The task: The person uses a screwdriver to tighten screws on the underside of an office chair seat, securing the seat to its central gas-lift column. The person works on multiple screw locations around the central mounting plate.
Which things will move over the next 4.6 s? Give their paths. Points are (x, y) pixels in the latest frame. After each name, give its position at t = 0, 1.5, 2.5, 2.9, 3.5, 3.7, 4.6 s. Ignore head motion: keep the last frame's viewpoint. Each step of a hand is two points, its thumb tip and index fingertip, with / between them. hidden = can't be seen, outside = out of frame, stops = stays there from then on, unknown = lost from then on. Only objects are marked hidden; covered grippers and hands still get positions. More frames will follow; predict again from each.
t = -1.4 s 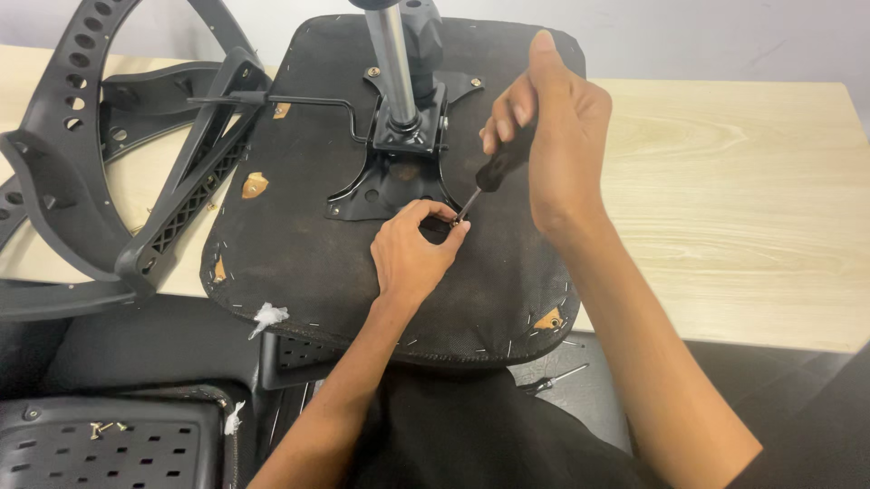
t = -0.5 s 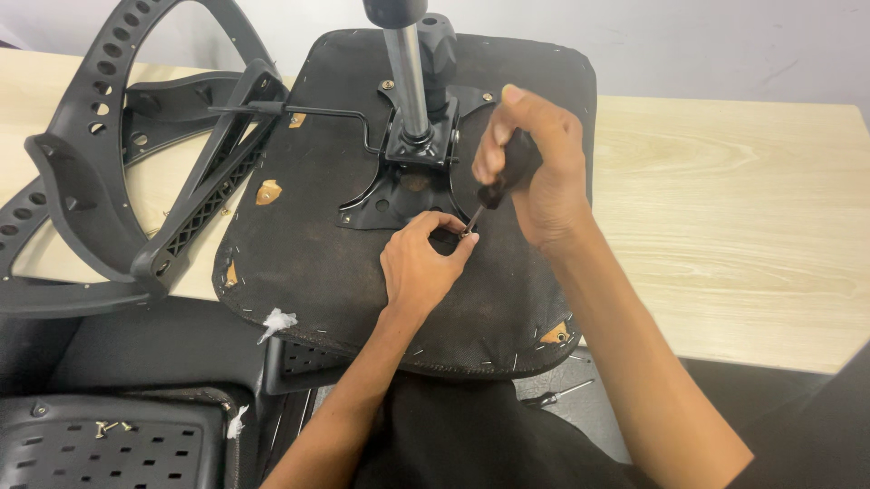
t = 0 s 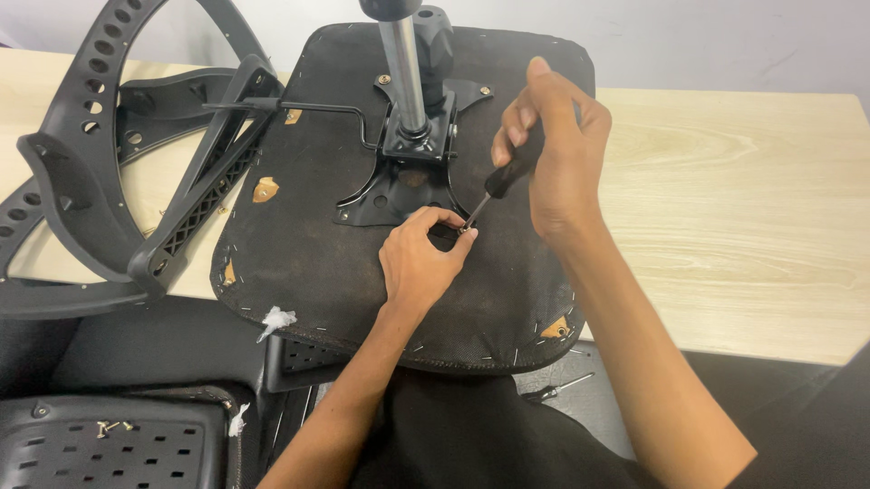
large black-handled screwdriver: (507, 171) (479, 130) (496, 138) (497, 145) (513, 141) (503, 137) (486, 132)
right hand: (547, 65)/(531, 127) (462, 87)/(479, 51) (489, 76)/(496, 65) (522, 71)/(503, 84) (521, 66)/(541, 47) (494, 77)/(513, 44) (462, 90)/(498, 43)

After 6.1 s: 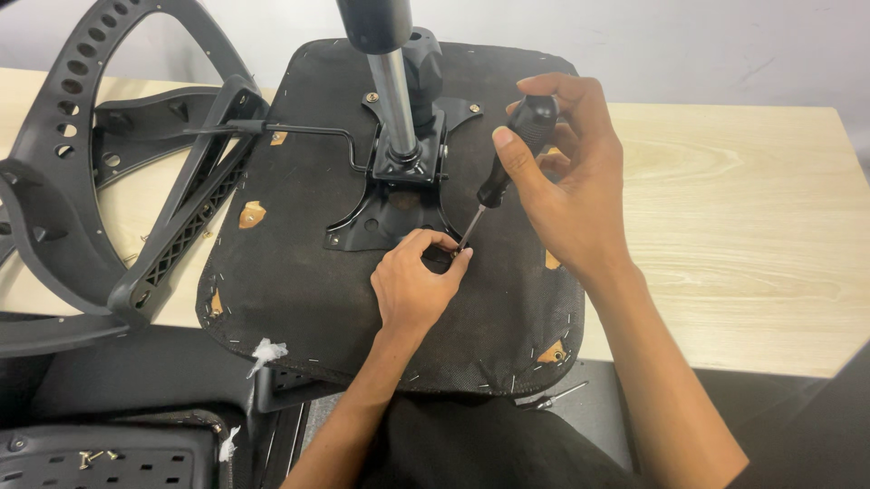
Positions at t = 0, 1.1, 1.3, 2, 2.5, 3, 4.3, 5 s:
large black-handled screwdriver: (502, 171) (486, 164) (492, 169) (516, 196) (514, 206) (502, 200) (491, 201) (480, 195)
right hand: (495, 136)/(526, 92) (491, 111)/(485, 77) (531, 91)/(507, 94) (561, 87)/(550, 135) (560, 103)/(545, 155) (524, 89)/(514, 145) (469, 111)/(497, 169) (477, 91)/(468, 150)

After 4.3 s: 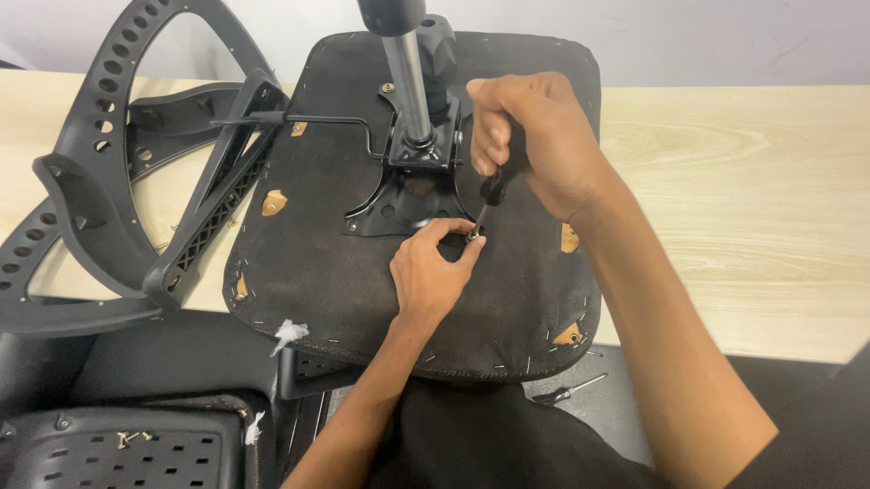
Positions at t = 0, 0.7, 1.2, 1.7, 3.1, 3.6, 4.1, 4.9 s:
large black-handled screwdriver: (500, 174) (489, 168) (484, 177) (501, 168) (484, 163) (482, 173) (468, 181) (488, 157)
right hand: (476, 83)/(505, 142) (482, 62)/(476, 124) (461, 91)/(477, 157) (518, 39)/(513, 114) (479, 50)/(475, 125) (471, 75)/(470, 142) (441, 108)/(449, 166) (503, 35)/(494, 111)

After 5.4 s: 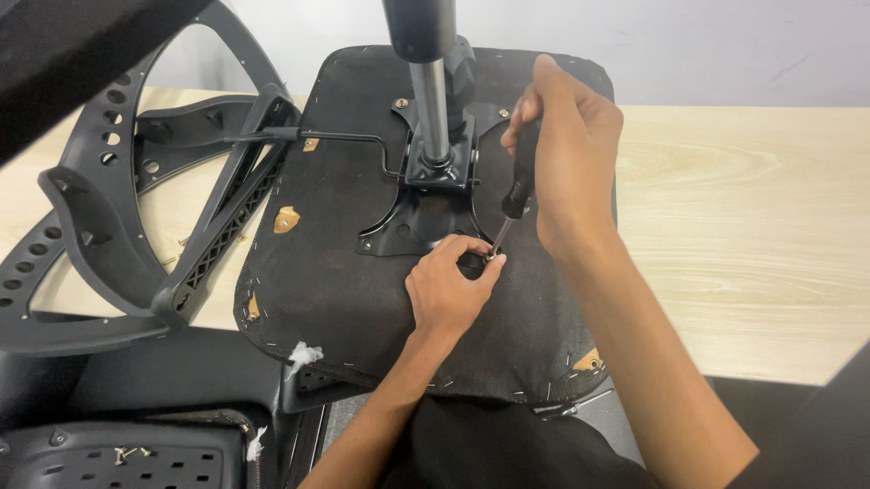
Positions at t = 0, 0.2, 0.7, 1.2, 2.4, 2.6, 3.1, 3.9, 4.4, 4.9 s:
right hand: (546, 59)/(532, 124) (501, 83)/(525, 152) (487, 101)/(517, 162) (484, 103)/(519, 164) (508, 88)/(504, 144) (551, 67)/(527, 124) (528, 63)/(510, 117) (487, 100)/(503, 155) (509, 82)/(501, 148) (485, 99)/(505, 168)

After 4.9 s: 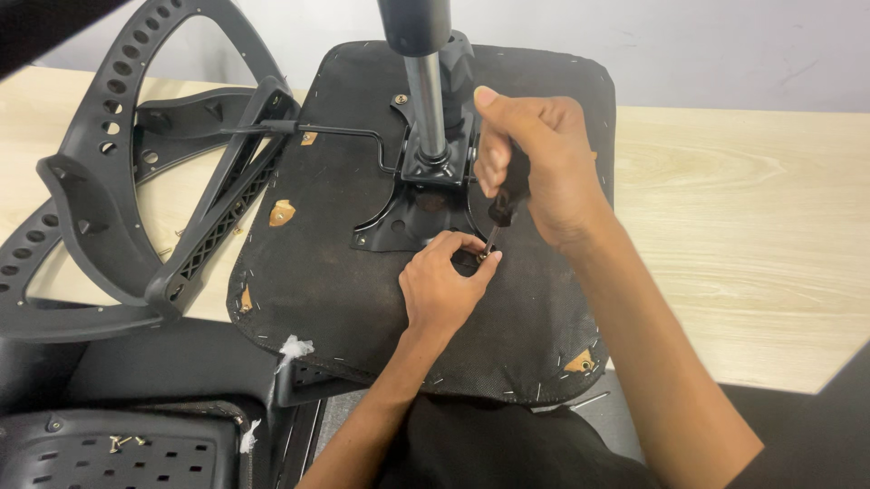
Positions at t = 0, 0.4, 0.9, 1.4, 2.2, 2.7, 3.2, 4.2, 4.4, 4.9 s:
large black-handled screwdriver: (510, 192) (510, 193) (521, 190) (515, 189) (506, 185) (482, 191) (510, 181) (516, 191) (525, 182) (507, 186)
right hand: (489, 93)/(507, 164) (488, 113)/(495, 158) (531, 75)/(527, 140) (519, 96)/(511, 151) (494, 94)/(502, 149) (455, 115)/(467, 172) (510, 79)/(503, 132) (501, 93)/(502, 163) (557, 68)/(521, 105) (511, 69)/(500, 146)

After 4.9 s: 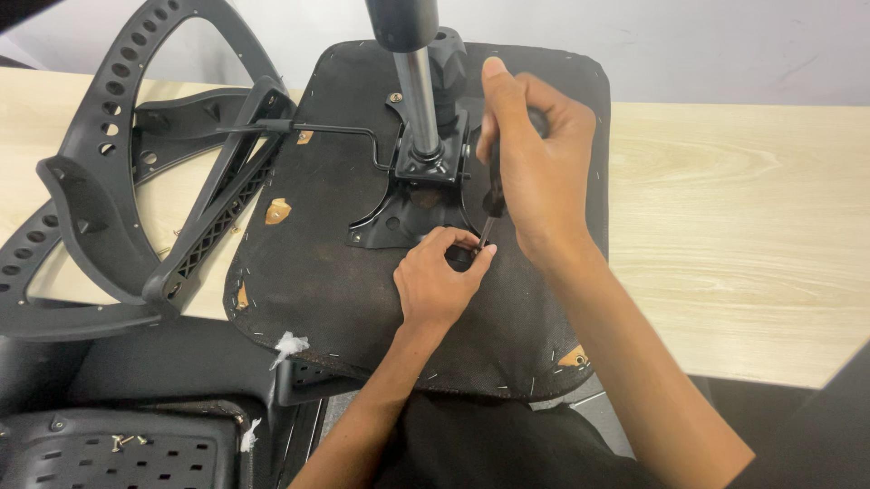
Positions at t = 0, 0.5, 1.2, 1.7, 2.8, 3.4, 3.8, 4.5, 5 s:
right hand: (499, 66)/(490, 142) (522, 61)/(512, 117) (494, 77)/(481, 126) (496, 74)/(491, 134) (466, 126)/(498, 179) (483, 91)/(492, 143) (472, 104)/(500, 167) (500, 77)/(488, 122) (510, 82)/(494, 126)

